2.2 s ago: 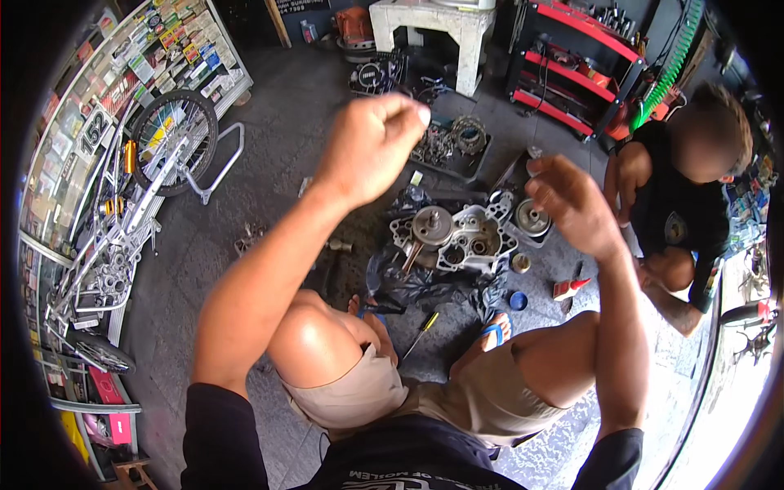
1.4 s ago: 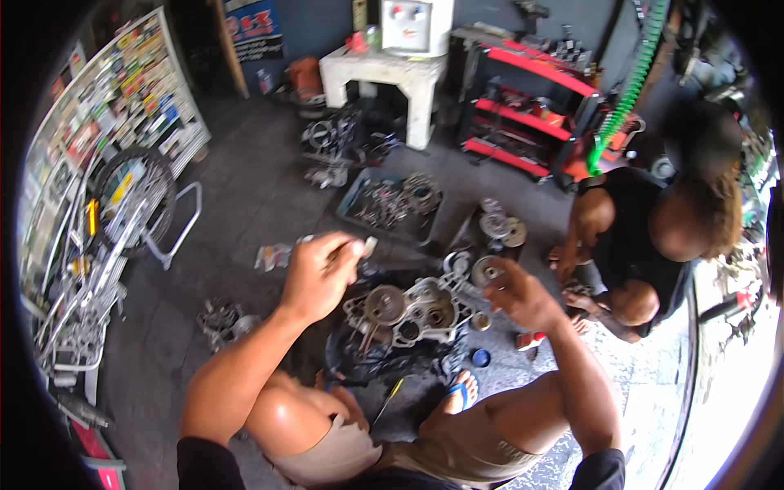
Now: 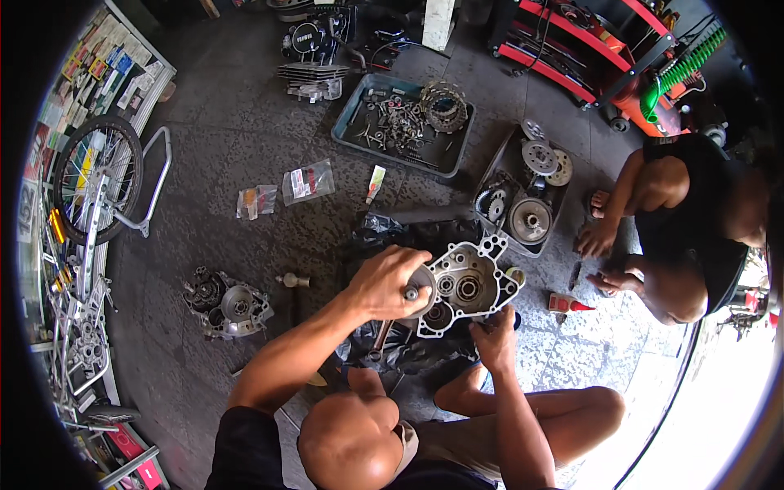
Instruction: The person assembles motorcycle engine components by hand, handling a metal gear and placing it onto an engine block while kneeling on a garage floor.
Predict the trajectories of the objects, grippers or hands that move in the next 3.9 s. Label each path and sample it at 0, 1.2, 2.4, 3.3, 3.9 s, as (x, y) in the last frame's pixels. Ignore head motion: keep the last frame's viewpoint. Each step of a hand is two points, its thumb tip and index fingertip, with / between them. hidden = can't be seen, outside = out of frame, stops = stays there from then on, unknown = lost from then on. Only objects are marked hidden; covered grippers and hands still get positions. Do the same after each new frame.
silver crankcase half with crankshaft: (451, 285) (446, 283) (432, 296) (387, 269) (401, 267)
left hand: (424, 288)/(428, 257) (383, 296)/(402, 294) (390, 261)/(398, 273) (339, 276)/(364, 269) (352, 269)/(373, 270)
right hand: (475, 326)/(503, 303) (481, 256)/(482, 201) (442, 326)/(456, 330) (457, 301)/(473, 278) (468, 301)/(474, 285)

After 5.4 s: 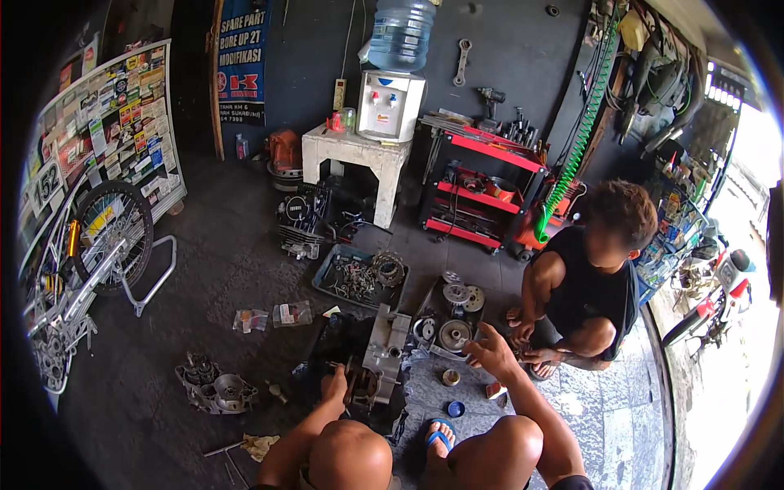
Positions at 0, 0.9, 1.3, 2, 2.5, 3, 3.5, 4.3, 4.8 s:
silver crankcase half with crankshaft: (382, 358) (388, 353) (383, 355) (382, 356) (391, 366) (395, 368) (395, 374) stops
left hand: (343, 366)/(346, 382) (339, 368)/(355, 374) (354, 364)/(359, 376) (357, 372)/(358, 378) (359, 365)/(356, 370) (361, 379)/(347, 381) (360, 388)/(345, 389) stops
right hand: (469, 343)/(483, 325) (359, 402)/(344, 360) (356, 397)/(347, 359) (356, 404)/(349, 366) (413, 320)/(433, 290) (414, 293)/(417, 284) (378, 293)/(377, 289) stops

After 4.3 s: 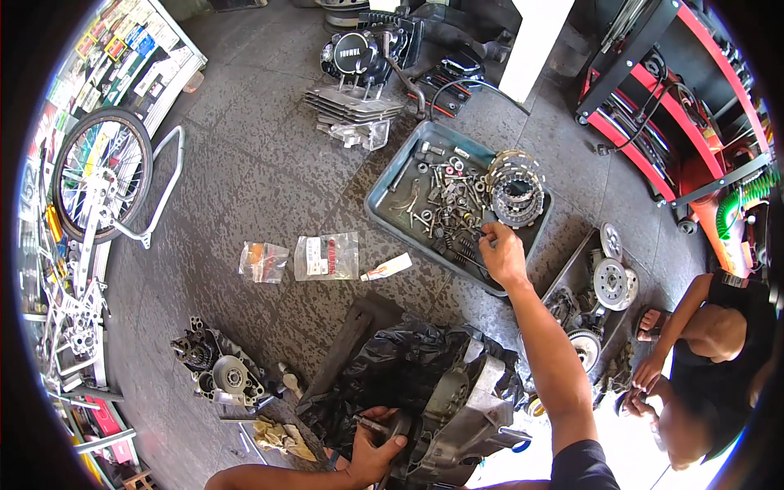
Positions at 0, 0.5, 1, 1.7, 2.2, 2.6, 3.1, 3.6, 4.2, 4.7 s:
stack of clutch plates: (516, 190) (516, 190) (516, 190) (513, 190) (524, 203) (554, 190) (531, 228) (529, 229) (522, 229) (532, 227)
right hand: (485, 240)/(488, 229) (487, 237)/(492, 224) (487, 236)/(491, 223) (530, 192)/(551, 150) (539, 199)/(561, 165) (568, 186)/(592, 168) (541, 219)/(566, 213) (541, 224)/(574, 214) (535, 217)/(548, 194) (482, 254)/(484, 239)

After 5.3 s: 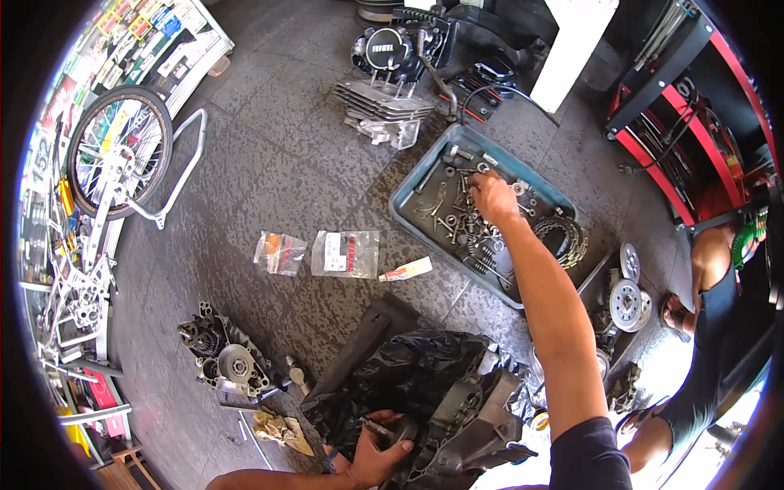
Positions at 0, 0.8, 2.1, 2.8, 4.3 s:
silver crankcase half with crankshaft: (472, 416) (453, 419) (459, 376) (476, 372) (469, 391)
small metal nut: (472, 185) (571, 258) hidden hidden outside
left hand: (408, 440)/(391, 413) (399, 432)/(385, 411) (419, 371)/(420, 367) (430, 367)/(415, 359) (425, 384)/(416, 375)
right hand: (476, 188)/(474, 179) (560, 259)/(562, 253) outside unknown

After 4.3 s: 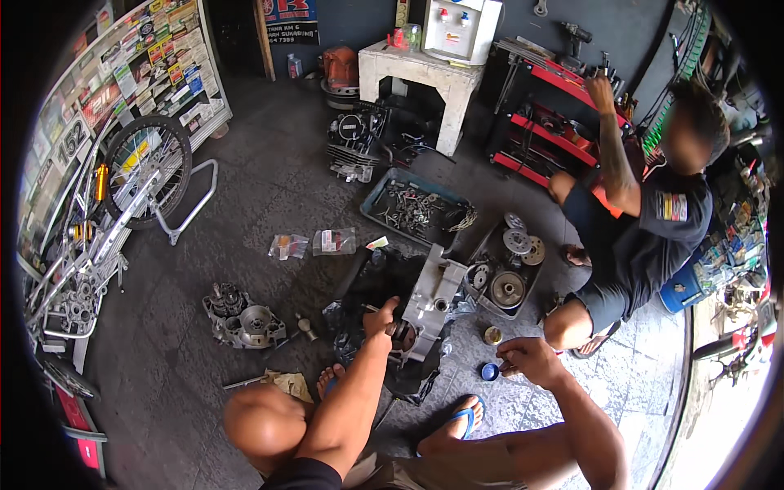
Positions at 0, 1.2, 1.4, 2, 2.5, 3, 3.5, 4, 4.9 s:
silver crankcase half with crankshaft: (428, 304) (417, 304) (415, 301) (415, 288) (421, 280) (419, 277) (426, 290) (419, 305) (418, 306)
small metal nut: (503, 363) hidden hidden hidden hidden hidden (552, 312) (519, 327) hidden
long silver ring wrench: hidden (583, 285) (583, 285) (574, 338) hidden hidden hidden (512, 426) (512, 426)
left hand: (397, 296)/(390, 307) (391, 295)/(387, 310) (385, 296)/(378, 311) (395, 277)/(387, 290) (403, 268)/(391, 280) (407, 267)/(393, 277) (398, 284)/(386, 294) (392, 298)/(381, 305) (392, 296)/(389, 306)
right hand: (510, 353)/(501, 351) (539, 335)/(529, 341) (585, 297)/(555, 317) (533, 334)/(531, 333) (535, 379)/(549, 369) unknown

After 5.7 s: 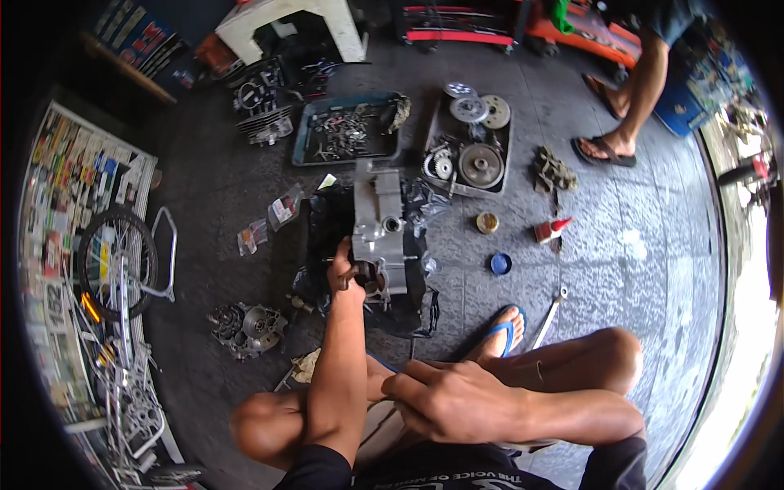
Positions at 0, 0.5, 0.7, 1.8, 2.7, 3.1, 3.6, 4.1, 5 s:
silver crankcase half with crankshaft: (379, 233) (354, 234) (347, 235) (344, 244) (366, 241) (365, 236) (368, 236) (378, 234) (385, 230)
left hand: (344, 237)/(357, 240) (329, 239)/(348, 236) (328, 243)/(346, 242) (321, 251)/(336, 248) (336, 245)/(348, 245) (336, 241)/(350, 240) (337, 242)/(349, 240) (343, 241)/(354, 245) (350, 242)/(355, 246)
right hand: (405, 411)/(396, 388) (456, 403)/(457, 390) (470, 384)/(468, 376) (503, 337)/(503, 320) (496, 323)/(485, 328) (487, 331)/(482, 324) (503, 323)/(494, 308) (500, 325)/(496, 306) (481, 330)/(489, 318)

